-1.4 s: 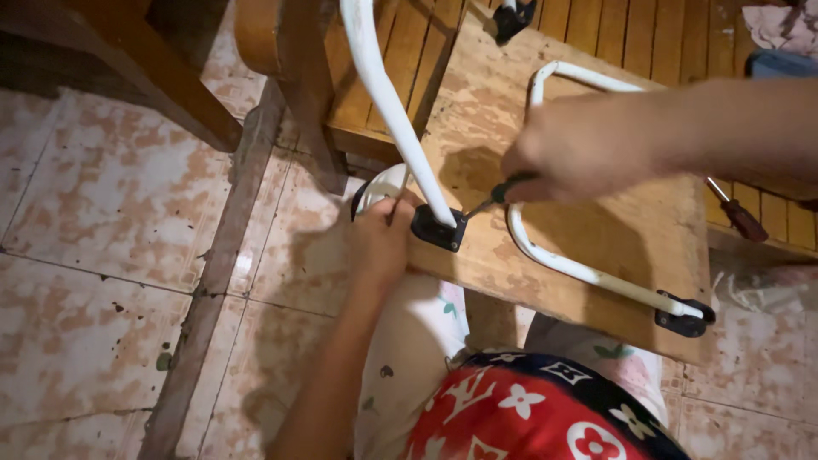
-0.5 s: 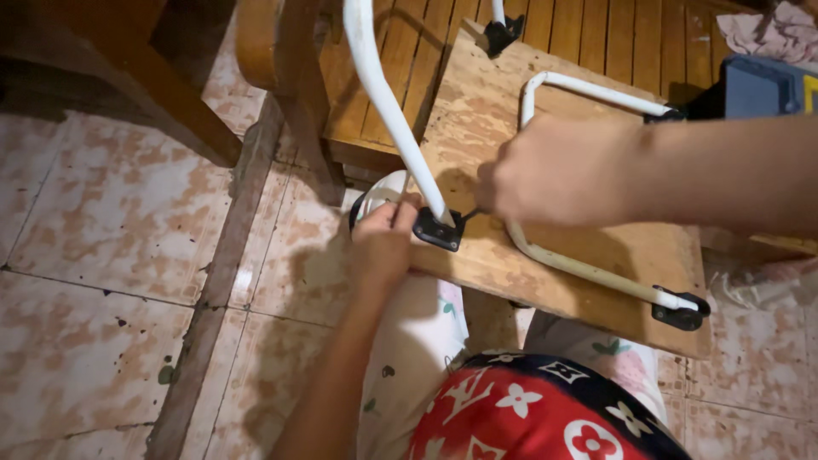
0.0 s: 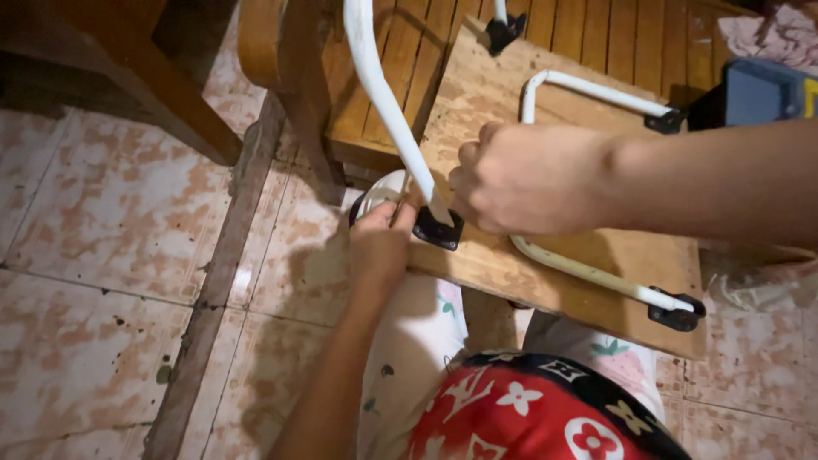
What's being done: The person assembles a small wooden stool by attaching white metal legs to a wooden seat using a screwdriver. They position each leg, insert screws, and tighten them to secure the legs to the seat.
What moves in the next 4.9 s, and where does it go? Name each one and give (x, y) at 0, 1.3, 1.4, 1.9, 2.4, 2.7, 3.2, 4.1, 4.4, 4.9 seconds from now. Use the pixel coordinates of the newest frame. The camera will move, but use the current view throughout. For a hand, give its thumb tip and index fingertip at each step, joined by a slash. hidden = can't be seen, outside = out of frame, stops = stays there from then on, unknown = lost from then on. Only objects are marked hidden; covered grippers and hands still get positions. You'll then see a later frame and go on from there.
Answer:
wooden stool seat with black brackets: (569, 204) (572, 207) (574, 209) (574, 213) (576, 192) (587, 188) (589, 139) (543, 111) stops
white U-shaped metal leg: (359, 26) (363, 17) (363, 17) (364, 16) outside outside outside outside stops
green-handled screwdriver: hidden (497, 194) (492, 189) (492, 188) (510, 194) (514, 173) (512, 118) (471, 134) (468, 138) (465, 146)
left hand: (412, 204)/(408, 218) (414, 198)/(412, 213) (414, 199)/(411, 213) (413, 201)/(413, 219) (411, 202)/(411, 217) (411, 192)/(413, 207) (413, 141)/(425, 155) (394, 160)/(392, 165) (444, 139)/(505, 109) (468, 135)/(454, 119)
right hand: (523, 196)/(549, 174) (504, 202)/(493, 160) (490, 207)/(464, 162) (520, 174)/(462, 154) (505, 118)/(493, 167) (579, 92)/(545, 117) (550, 48)/(527, 56) (454, 117)/(453, 113) (435, 157)/(425, 138) (441, 155)/(441, 153)

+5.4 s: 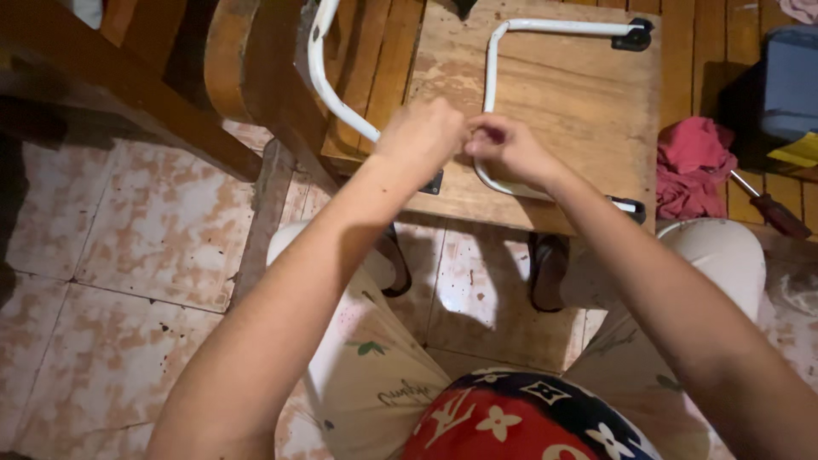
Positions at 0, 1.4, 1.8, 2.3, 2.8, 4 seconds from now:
white U-shaped metal leg: (322, 19) (317, 32) (322, 46) outside stops
green-handled screwdriver: hidden (438, 161) (436, 173) (614, 168) (741, 190) (725, 180)
left hand: (459, 139)/(450, 141) (422, 204)/(401, 171) (420, 204)/(403, 179) (417, 193)/(397, 180) (700, 125)/(701, 121) (796, 94)/(791, 93)
right hand: (470, 149)/(466, 137) (443, 176)/(447, 171) (445, 181)/(440, 175) (634, 144)/(615, 150) (791, 171)/(762, 162) (750, 169)/(741, 160)

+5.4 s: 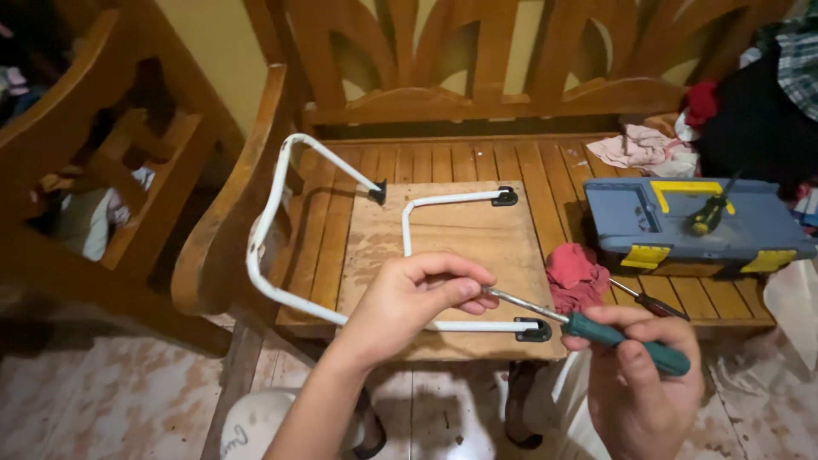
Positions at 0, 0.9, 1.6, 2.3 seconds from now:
white U-shaped metal leg: (271, 207) (271, 207) (283, 191) (391, 177)
green-handled screwdriver: (582, 327) (506, 329) (489, 330) (493, 319)
small metal screw: (486, 290) (457, 282) (462, 280) (479, 264)
left hand: (472, 285)/(486, 279) (458, 301)/(469, 280) (287, 258)/(256, 255) (392, 262)/(378, 246)
right hand: (633, 350)/(630, 343) (521, 348)/(509, 322) (501, 346)/(489, 325) (502, 332)/(496, 323)

